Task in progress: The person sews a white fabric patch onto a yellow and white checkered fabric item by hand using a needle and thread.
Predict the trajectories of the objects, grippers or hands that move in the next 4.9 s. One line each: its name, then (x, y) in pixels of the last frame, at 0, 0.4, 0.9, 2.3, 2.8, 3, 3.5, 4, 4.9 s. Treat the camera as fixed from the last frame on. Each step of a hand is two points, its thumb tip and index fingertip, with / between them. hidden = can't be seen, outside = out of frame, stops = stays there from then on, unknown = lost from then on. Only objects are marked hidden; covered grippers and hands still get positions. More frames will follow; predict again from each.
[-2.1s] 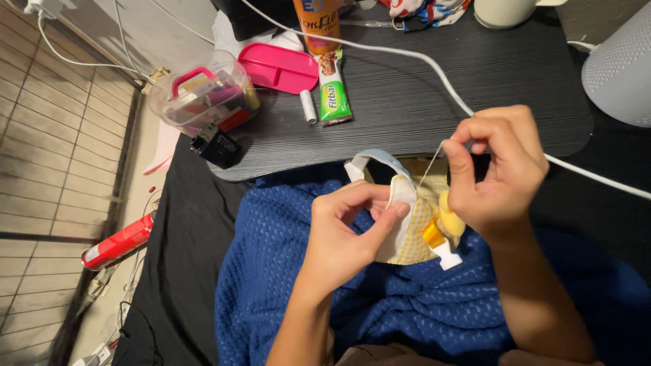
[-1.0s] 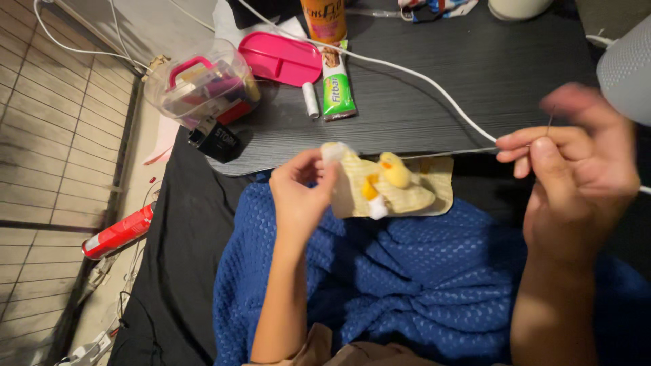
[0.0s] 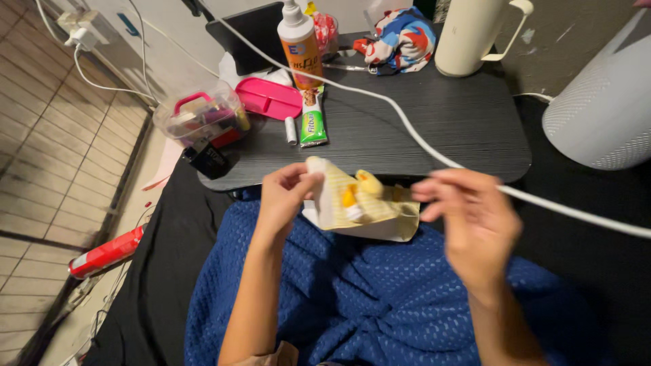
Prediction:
yellow checkered fabric item with white patch and duck: (356, 205) (364, 200) (369, 200) (372, 194) stops
sewing needle with white thread: hidden hidden (370, 199) hidden hidden (366, 206) (368, 209) (373, 213) hidden
left hand: (317, 177)/(319, 171) (347, 191)/(346, 175) (355, 195)/(355, 179) (358, 205)/(358, 189) (361, 196)/(364, 192) (359, 189)/(363, 192) (360, 188)/(360, 198) (367, 193)/(361, 203) (365, 198)/(367, 187)
right hand: (446, 187)/(441, 178) (370, 201)/(365, 193) (370, 213)/(370, 203) (369, 210)/(368, 207) (366, 214)/(368, 211) (365, 214)/(368, 210) (366, 216)/(372, 209) (372, 219)/(378, 211) (371, 208)/(376, 202)

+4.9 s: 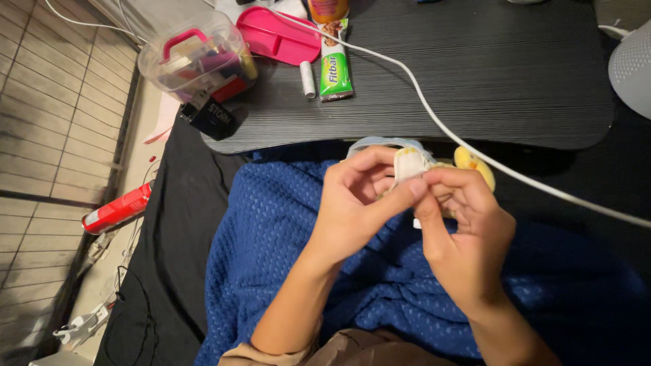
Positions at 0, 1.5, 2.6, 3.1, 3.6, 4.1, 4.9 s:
yellow checkered fabric item with white patch and duck: (425, 175) (397, 176) (393, 192) (391, 198) (396, 201) stops
sewing needle with white thread: hidden hidden hidden (405, 146) (510, 67) (462, 125) (398, 203)
left hand: (412, 179)/(415, 164) (369, 150)/(370, 142) (369, 168)/(371, 160) (372, 177)/(374, 167) (372, 183)/(373, 174) (378, 187)/(381, 175) (388, 198)/(388, 189)
right hand: (418, 191)/(425, 183) (412, 131)/(405, 124) (418, 144)/(406, 134) (423, 141)/(423, 142) (472, 100)/(475, 104) (421, 197)/(428, 164) (402, 221)/(399, 219)

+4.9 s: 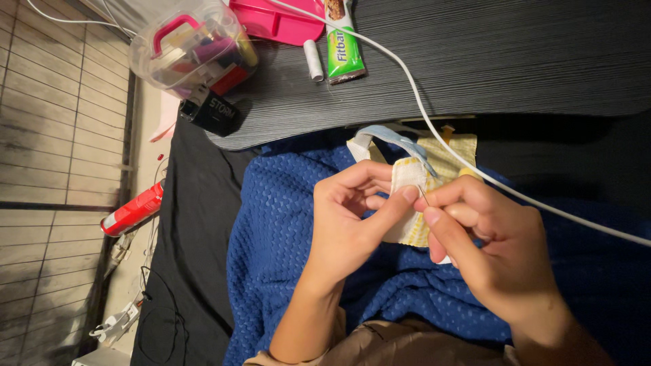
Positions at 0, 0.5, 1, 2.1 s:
yellow checkered fabric item with white patch and duck: (425, 198) (425, 197) (424, 196) (432, 180)
right hand: (429, 217)/(426, 215) (432, 219)/(426, 214) (429, 217)/(425, 215) (422, 200)/(422, 199)

